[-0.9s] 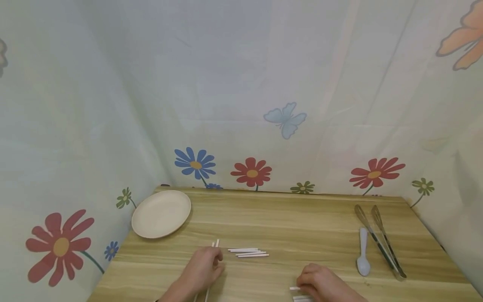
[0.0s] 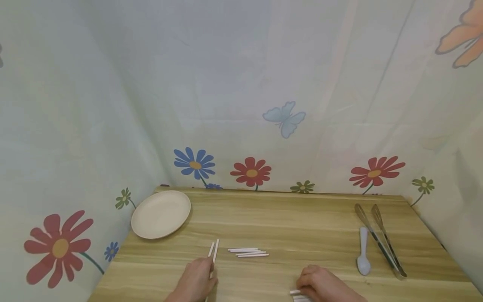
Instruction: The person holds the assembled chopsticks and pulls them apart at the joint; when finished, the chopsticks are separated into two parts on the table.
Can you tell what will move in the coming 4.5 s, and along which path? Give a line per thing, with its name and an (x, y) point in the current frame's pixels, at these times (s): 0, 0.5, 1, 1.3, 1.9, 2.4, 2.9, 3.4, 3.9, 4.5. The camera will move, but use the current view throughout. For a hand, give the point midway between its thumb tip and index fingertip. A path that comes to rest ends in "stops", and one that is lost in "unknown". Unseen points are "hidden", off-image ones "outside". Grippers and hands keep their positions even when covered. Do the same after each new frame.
white chopstick upper half: (215, 253) (215, 252) (215, 253) (216, 252) (220, 247) (230, 243) (241, 242) (253, 240) (263, 245) (270, 249)
white chopstick lower half: (209, 285) (209, 285) (209, 285) (209, 284) (209, 274) (213, 265) (220, 260) (229, 253) (239, 251) (246, 251)
left hand: (211, 273) (209, 273) (208, 273) (207, 272) (207, 269) (213, 260) (220, 255) (229, 249) (237, 248) (245, 249)
right hand: (292, 287) (293, 288) (293, 289) (293, 289) (293, 288) (290, 280) (287, 267) (282, 259) (277, 255) (271, 251)

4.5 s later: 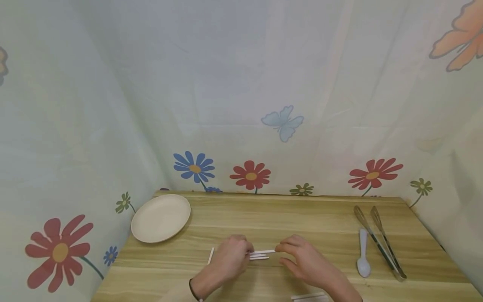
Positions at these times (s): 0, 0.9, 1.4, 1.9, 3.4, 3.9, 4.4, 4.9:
white chopstick upper half: (270, 251) (321, 243) (311, 249) (310, 251) (313, 268) (315, 273) stops
white chopstick lower half: (246, 253) (218, 241) (230, 243) (233, 242) (240, 242) (241, 245) (242, 247) (242, 249)
left hand: (245, 251) (222, 239) (231, 239) (234, 239) (239, 238) (240, 242) (241, 244) (242, 246)
right hand: (271, 253) (313, 242) (306, 246) (305, 248) (307, 266) (308, 270) stops

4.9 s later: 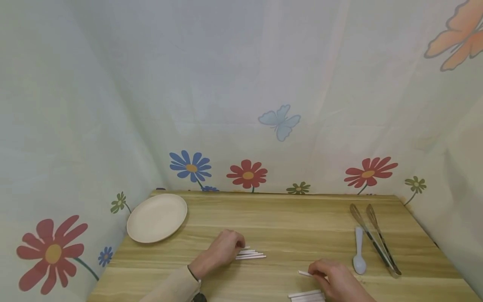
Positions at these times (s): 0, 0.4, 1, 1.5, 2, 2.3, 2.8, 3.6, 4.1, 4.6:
white chopstick upper half: (311, 274) (310, 276) (309, 278) (308, 278) (306, 280) (306, 280) (305, 281) stops
left hand: (239, 245) (238, 246) (238, 247) (238, 246) (233, 247) (231, 248) (226, 254) (218, 258) (214, 264) (211, 268)
right hand: (304, 272) (302, 273) (302, 275) (301, 275) (299, 277) (299, 277) stops

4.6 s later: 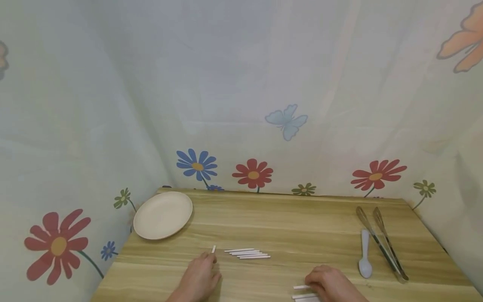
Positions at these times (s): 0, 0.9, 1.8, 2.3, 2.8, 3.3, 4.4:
white chopstick upper half: (211, 256) (211, 259) (211, 260) (211, 260) (211, 261) (214, 257) (230, 248)
white chopstick lower half: hidden (203, 287) (204, 286) (204, 287) (204, 287) (204, 283) (213, 268)
left hand: (215, 266) (209, 268) (204, 271) (205, 271) (204, 272) (206, 270) (218, 257)
right hand: (301, 282) (300, 283) (301, 285) (301, 286) (301, 287) (302, 287) (295, 265)

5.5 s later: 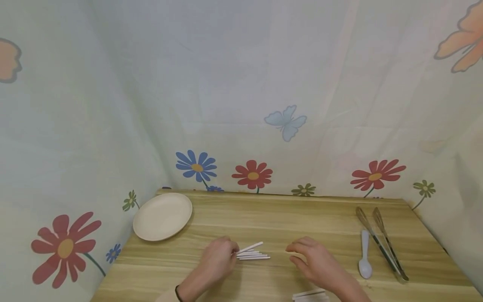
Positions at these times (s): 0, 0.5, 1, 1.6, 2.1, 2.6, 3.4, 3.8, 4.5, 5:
white chopstick upper half: (250, 247) (258, 250) (268, 252) (277, 254) (281, 259) (292, 258) (309, 256) (308, 261) (308, 267) (309, 271)
white chopstick lower half: (226, 257) (235, 253) (243, 253) (252, 255) (256, 256) (227, 241) (233, 240) (235, 239) (237, 238) (239, 238)
left hand: (232, 251) (239, 250) (246, 251) (256, 252) (259, 254) (233, 240) (239, 239) (241, 236) (243, 235) (245, 236)
right hand: (282, 252) (278, 251) (273, 252) stops

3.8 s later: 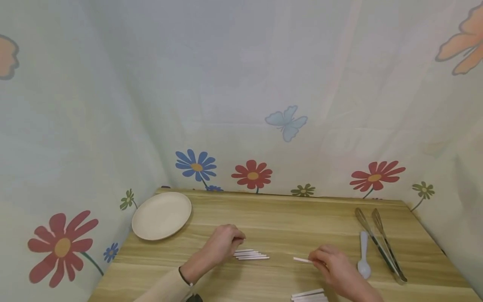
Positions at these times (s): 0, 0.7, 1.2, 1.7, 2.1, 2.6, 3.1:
white chopstick upper half: (308, 262) (308, 267) (308, 272) (308, 276) (308, 278) (307, 282) (307, 288)
white chopstick lower half: (234, 239) (237, 238) (239, 238) (240, 239) (241, 242) (242, 245) (242, 247)
left hand: (240, 236) (243, 235) (245, 236) (246, 237) (247, 239) (248, 242) (248, 245)
right hand: (303, 259) (303, 265) (302, 269) (301, 272) (302, 275) (302, 279) (302, 284)

